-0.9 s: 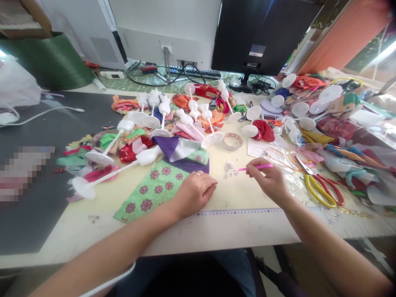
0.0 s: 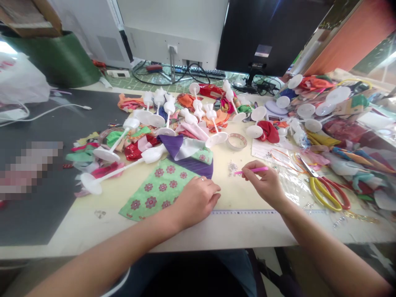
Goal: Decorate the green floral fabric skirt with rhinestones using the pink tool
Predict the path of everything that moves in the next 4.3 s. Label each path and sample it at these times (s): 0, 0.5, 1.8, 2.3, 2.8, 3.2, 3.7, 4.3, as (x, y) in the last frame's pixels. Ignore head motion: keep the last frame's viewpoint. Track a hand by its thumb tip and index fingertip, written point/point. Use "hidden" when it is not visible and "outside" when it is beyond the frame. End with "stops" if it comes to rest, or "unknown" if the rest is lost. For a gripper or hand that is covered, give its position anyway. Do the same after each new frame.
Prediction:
pink rhinestone picker pen: (251, 171) (252, 170) (224, 189) (247, 169) (200, 186) (199, 197) (198, 201) (199, 202)
left hand: (219, 194)/(220, 194) (230, 182)/(230, 182) (203, 180)/(202, 183) (190, 185)/(191, 191) (179, 191)/(182, 197) (172, 191)/(170, 198) (174, 189)/(175, 195) (175, 188)/(176, 193)
right hand: (244, 169)/(244, 175) (245, 167)/(245, 174) (219, 196)/(214, 192) (236, 179)/(234, 169) (197, 195)/(185, 185) (194, 198)/(185, 195) (196, 205)/(186, 201) (196, 204)/(187, 201)

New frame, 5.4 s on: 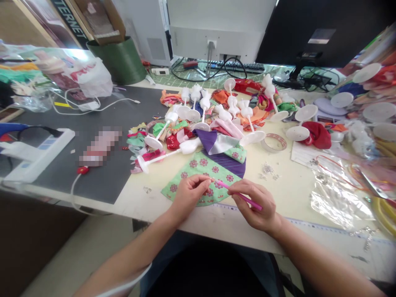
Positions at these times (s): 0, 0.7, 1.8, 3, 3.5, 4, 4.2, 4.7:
pink rhinestone picker pen: (239, 195) (238, 195) (237, 198) (236, 200) (239, 196) (236, 199) (231, 201) (230, 203)
left hand: (213, 181)/(213, 187) (213, 182)/(214, 185) (209, 185)/(212, 192) (205, 181)/(209, 184) (207, 184)/(211, 185) (185, 189)/(190, 191) (183, 209)/(190, 209) (195, 211)/(202, 212)
right hand: (235, 197)/(229, 192) (236, 197)/(229, 194) (234, 199)/(226, 194) (231, 200)/(225, 196) (234, 197)/(229, 194) (231, 200)/(227, 197) (228, 202)/(224, 202) (227, 202)/(225, 205)

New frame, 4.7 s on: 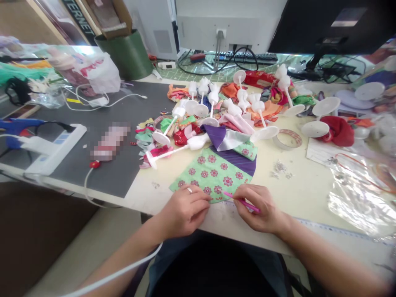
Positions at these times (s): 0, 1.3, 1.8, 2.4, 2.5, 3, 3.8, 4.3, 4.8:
pink rhinestone picker pen: (241, 201) (243, 190) (232, 163) (226, 164) stops
left hand: (204, 208)/(211, 210) (203, 183)/(206, 187) (204, 165)/(205, 169) (203, 164)/(204, 166) (204, 165)/(205, 168) stops
right hand: (238, 200)/(235, 203) (239, 191)/(236, 189) (229, 163)/(227, 164) (224, 164)/(223, 165) stops

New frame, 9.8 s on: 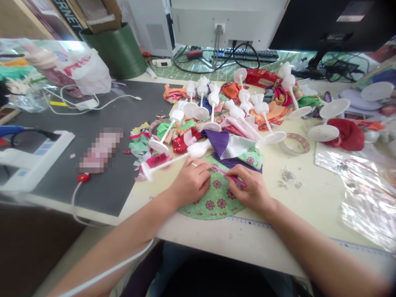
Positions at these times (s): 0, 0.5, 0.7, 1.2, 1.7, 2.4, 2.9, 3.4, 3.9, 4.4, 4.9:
pink rhinestone picker pen: (231, 177) (230, 178) (229, 178) (240, 180) (241, 179) (240, 190) stops
right hand: (230, 177)/(227, 178) (229, 179)/(226, 179) (229, 179)/(226, 179) (236, 180)/(233, 181) (237, 179)/(234, 180) (238, 190)/(234, 191) stops

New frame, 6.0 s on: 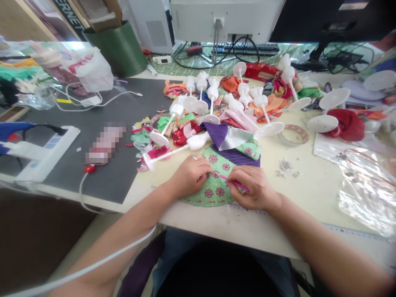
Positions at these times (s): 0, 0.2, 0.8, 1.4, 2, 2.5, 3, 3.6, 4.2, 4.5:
pink rhinestone picker pen: (233, 181) (231, 181) (231, 181) (233, 179) (237, 171) (248, 162) (286, 145) (354, 176) (339, 158) (337, 159)
left hand: (206, 171)/(214, 174) (207, 172)/(215, 174) (208, 172)/(217, 174) (207, 173)/(217, 176) (213, 176)/(217, 175) (208, 177)/(217, 173) (212, 184)/(218, 175) (208, 187)/(213, 183) (196, 184)/(202, 179) (197, 184)/(203, 180)
right hand: (233, 182)/(230, 185) (232, 182)/(229, 184) (232, 182)/(229, 184) (233, 179)/(230, 183) (236, 171)/(236, 175) (243, 162)/(243, 164) (279, 144)/(282, 145) (341, 171)/(342, 169) (331, 156)/(329, 158) (330, 158)/(328, 160)

